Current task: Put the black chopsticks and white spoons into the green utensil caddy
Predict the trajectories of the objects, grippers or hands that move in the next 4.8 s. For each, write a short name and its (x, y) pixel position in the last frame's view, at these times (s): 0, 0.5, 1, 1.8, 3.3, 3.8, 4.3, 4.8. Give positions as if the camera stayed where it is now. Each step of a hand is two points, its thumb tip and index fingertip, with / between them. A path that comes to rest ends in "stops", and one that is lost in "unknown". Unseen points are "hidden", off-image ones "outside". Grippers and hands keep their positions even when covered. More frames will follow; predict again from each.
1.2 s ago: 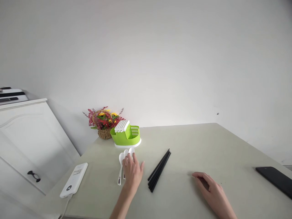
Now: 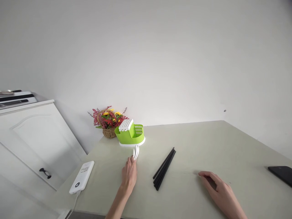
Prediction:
green utensil caddy: (130, 134) (130, 134) (130, 134) (130, 134) (132, 134) (146, 132) (174, 131) (177, 132)
white spoon: (134, 156) (178, 161) (189, 167) (192, 168) (187, 174) stops
white spoon: (136, 156) (181, 162) (192, 167) (194, 168) (191, 176) stops
white spoon: (137, 156) (184, 163) (195, 168) (196, 169) (193, 179) stops
left hand: (132, 163)/(134, 159) (177, 168)/(178, 162) (184, 176)/(189, 169) (193, 178)/(193, 176) (130, 128)/(125, 123) (148, 128)/(145, 121) (179, 129)/(180, 123) (172, 129)/(177, 122)
right hand: (203, 178)/(200, 177) (203, 175)/(199, 175) (201, 174)/(199, 158) (199, 174)/(197, 158) (206, 172)/(205, 162) (207, 173)/(206, 164) (208, 174)/(207, 165) (207, 177)/(207, 167)

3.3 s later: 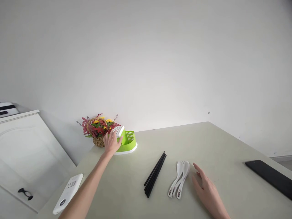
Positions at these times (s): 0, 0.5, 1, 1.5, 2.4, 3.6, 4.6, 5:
green utensil caddy: (124, 142) (138, 139) (164, 137) (167, 137) (165, 139) stops
pair of black chopsticks: (154, 170) (154, 170) (154, 170) (154, 170) (155, 171) (149, 170) (150, 163) (148, 160)
left hand: (121, 136)/(116, 131) (139, 135)/(136, 128) (167, 134)/(169, 129) (161, 135)/(165, 128) (156, 169)/(155, 167) (145, 175)/(144, 176) (150, 170)/(151, 172) (152, 167)/(153, 168)
right hand: (194, 175)/(194, 165) (195, 176)/(195, 167) (196, 177)/(196, 168) (196, 180)/(196, 170) (187, 149)/(184, 139) (211, 167)/(211, 161) (153, 159)/(151, 148) (145, 148)/(148, 152)

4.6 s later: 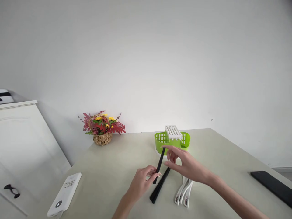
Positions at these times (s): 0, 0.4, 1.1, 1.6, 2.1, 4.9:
pair of black chopsticks: (160, 165) (157, 162) (165, 120) (164, 132) stops
pair of black chopsticks: (161, 181) (161, 181) (161, 181) (161, 181) (161, 181) (164, 164)
left hand: (159, 172)/(159, 175) (160, 169)/(160, 170) (142, 153)/(148, 158) (146, 155)/(151, 163) (150, 158)/(153, 166) (161, 155)/(163, 157)
right hand: (166, 161)/(162, 150) (156, 149)/(158, 153) (172, 107)/(174, 112) (163, 119)/(166, 123) (163, 121)/(162, 118) unknown

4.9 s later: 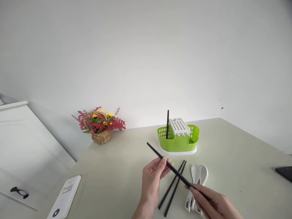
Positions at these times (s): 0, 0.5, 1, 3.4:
pair of black chopsticks: (170, 166) (144, 130) (161, 122) (166, 124)
pair of black chopsticks: (173, 187) (173, 187) (173, 187) (168, 182)
left hand: (166, 159)/(168, 159) (140, 126)/(140, 126) (165, 118)/(162, 118) (170, 193)/(174, 191)

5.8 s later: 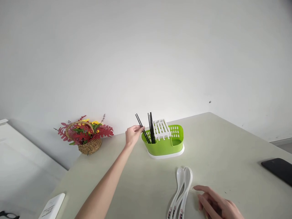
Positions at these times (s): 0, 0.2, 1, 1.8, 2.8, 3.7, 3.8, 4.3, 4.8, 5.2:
white spoon: (177, 191) (177, 191) (177, 191) (179, 196) (149, 161) (145, 139) (146, 142) (151, 146) (153, 144) (153, 144)
left hand: (146, 127)/(143, 128) (149, 128)/(146, 129) (127, 154)/(126, 160) (123, 165)/(124, 171) (123, 165)/(123, 171) (123, 165)/(123, 171) (123, 165)/(123, 171) (123, 165)/(124, 171) (123, 164)/(122, 172) (122, 163)/(122, 170)

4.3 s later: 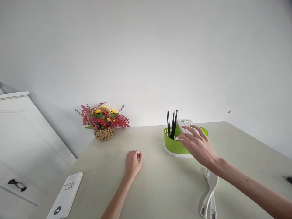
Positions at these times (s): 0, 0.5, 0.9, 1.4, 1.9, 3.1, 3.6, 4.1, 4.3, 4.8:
white spoon: (210, 192) (210, 192) (210, 192) (211, 191) (204, 166) (172, 135) stops
white spoon: (213, 197) (213, 197) (213, 197) (213, 197) (213, 197) (213, 197) (213, 197) (213, 197) (213, 197) (206, 188)
right hand: (185, 139)/(178, 140) (190, 145)/(182, 138) (214, 159)/(211, 156) (215, 170)/(212, 169) (217, 150)/(212, 151) (174, 133)/(174, 136) (173, 140)/(172, 136) (214, 156)/(209, 152) (214, 168)/(212, 165) (206, 159)/(210, 167)

